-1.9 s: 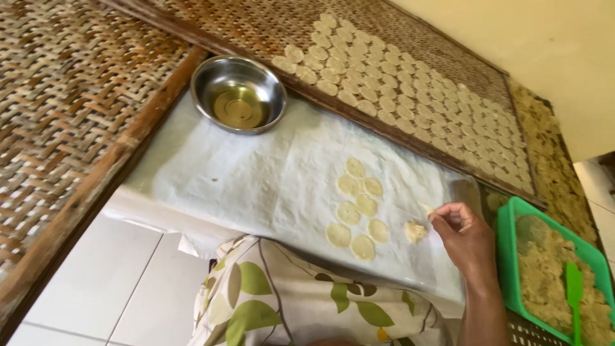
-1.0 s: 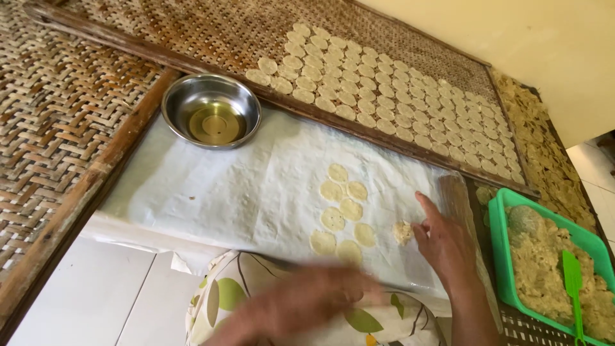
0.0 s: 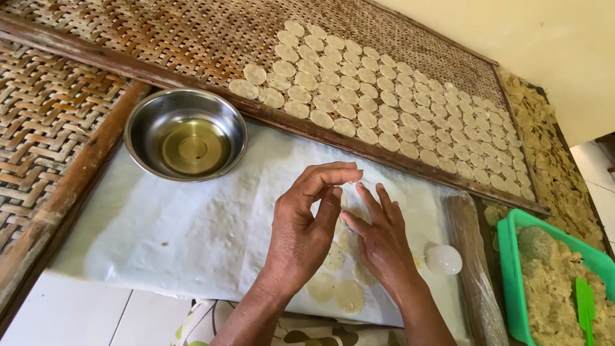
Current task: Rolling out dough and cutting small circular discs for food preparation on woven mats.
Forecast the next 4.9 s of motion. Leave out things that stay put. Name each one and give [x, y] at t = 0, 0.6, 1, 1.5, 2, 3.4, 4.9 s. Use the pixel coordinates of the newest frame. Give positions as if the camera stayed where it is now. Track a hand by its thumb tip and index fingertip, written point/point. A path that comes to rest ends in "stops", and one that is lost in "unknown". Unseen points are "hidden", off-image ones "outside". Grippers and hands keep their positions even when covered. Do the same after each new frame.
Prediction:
small thin pale pick: hidden hidden [370, 237] [396, 247] [419, 257] hidden hidden
left hand: [337, 195]/[359, 176] [341, 201]/[363, 183] [341, 199]/[363, 184] [343, 204]/[367, 187] [350, 204]/[369, 187] [422, 250]/[437, 226] [365, 209]/[349, 211]
right hand: [363, 236]/[341, 214] [362, 234]/[352, 227] [393, 246]/[386, 239] [413, 268]/[415, 264] [446, 279]/[434, 255] [284, 167]/[272, 155] [419, 223]/[427, 218]

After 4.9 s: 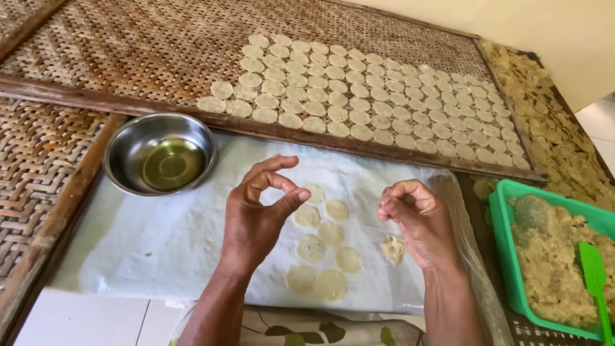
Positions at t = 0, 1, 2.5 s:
thin round dough disc: [331, 285] [328, 281] [339, 218]
left hand: [313, 191]/[299, 195] [306, 189]/[294, 193] [284, 193]/[313, 190]
right hand: [385, 199]/[393, 194] [335, 298]/[340, 284] [370, 229]/[365, 205]

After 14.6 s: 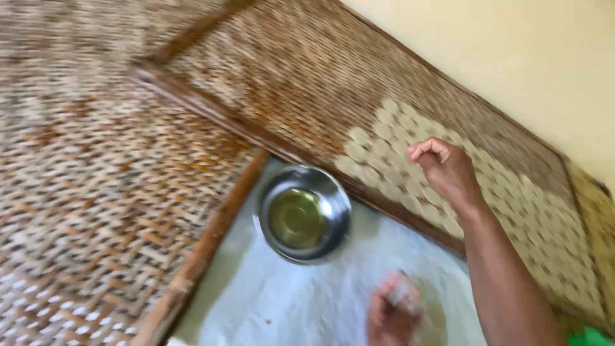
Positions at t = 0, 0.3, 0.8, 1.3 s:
left hand: [411, 301]/[395, 281] [369, 283]/[359, 248] stops
right hand: [422, 159]/[412, 160] [482, 260]/[467, 254] [436, 307]/[437, 305] [419, 305]/[423, 303]

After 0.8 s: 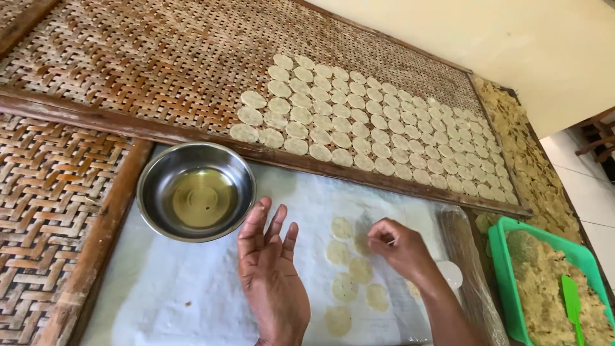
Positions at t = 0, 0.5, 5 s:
thin round dough disc: [363, 244] [359, 245] [235, 73]
right hand: [370, 244]/[371, 241] [355, 247]/[359, 244] [253, 74]/[253, 54]

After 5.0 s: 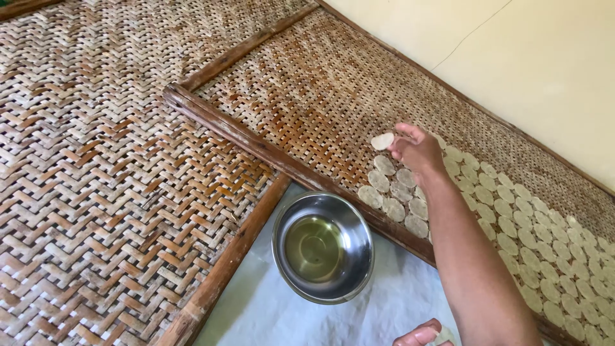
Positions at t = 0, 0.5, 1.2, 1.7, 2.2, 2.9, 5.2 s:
thin round dough disc: hidden hidden hidden outside outside outside [389, 132]
right hand: [399, 146]/[402, 127] [411, 157]/[405, 136] [431, 174]/[422, 149] outside outside outside [409, 139]/[408, 122]

